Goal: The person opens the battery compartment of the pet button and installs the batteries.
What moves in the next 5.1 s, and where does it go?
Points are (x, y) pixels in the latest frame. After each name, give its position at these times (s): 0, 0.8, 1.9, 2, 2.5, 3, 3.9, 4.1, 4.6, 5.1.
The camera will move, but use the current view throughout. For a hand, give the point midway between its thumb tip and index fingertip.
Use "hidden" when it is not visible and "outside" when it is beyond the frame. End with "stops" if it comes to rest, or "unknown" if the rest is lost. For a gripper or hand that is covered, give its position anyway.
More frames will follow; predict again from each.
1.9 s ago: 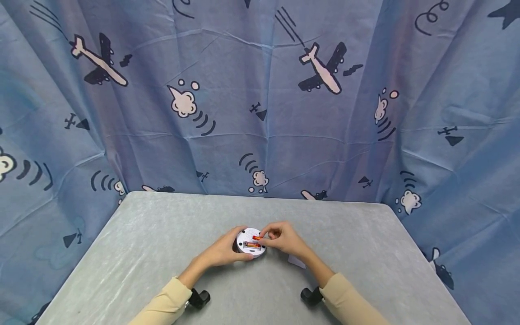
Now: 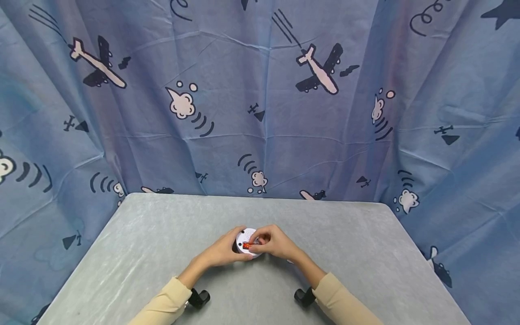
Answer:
right hand: (259, 247) (268, 241) (257, 247) (256, 248) (256, 250) (256, 249) (255, 250) (254, 251) (258, 251) (271, 235)

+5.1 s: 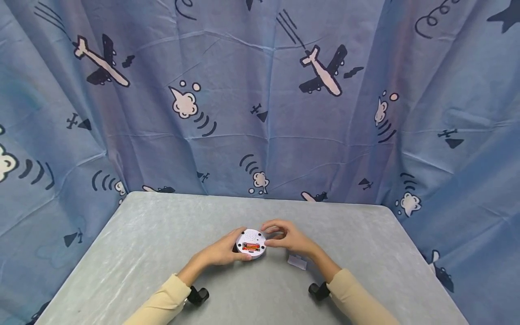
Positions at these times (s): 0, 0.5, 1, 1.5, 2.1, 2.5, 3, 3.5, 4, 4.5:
white battery cover: (297, 262) (297, 262) (297, 262) (298, 262) (298, 262) (299, 262) (298, 262) (296, 257) (289, 245) (277, 239)
right hand: (272, 236) (291, 238) (306, 249) (306, 255) (305, 260) (306, 260) (306, 260) (305, 254) (299, 243) (288, 238)

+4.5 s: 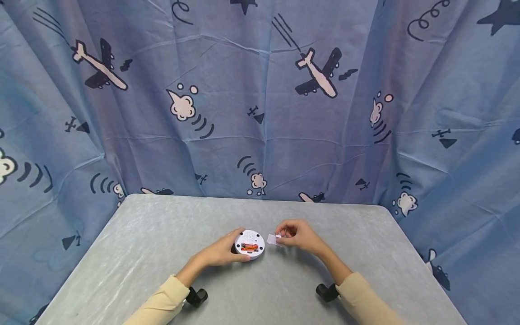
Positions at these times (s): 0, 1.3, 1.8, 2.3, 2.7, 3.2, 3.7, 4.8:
white battery cover: (275, 239) (250, 245) stops
right hand: (285, 238) (260, 245) (261, 251) (261, 252) (261, 250) (260, 250) (259, 240) (256, 240)

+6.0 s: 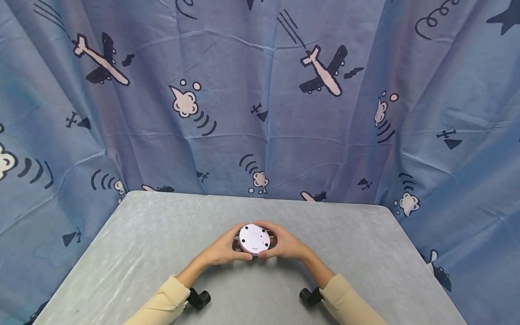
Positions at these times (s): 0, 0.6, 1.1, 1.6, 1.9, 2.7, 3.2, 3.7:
white battery cover: (254, 244) (260, 241) (261, 241) (262, 239) (263, 238) hidden hidden hidden

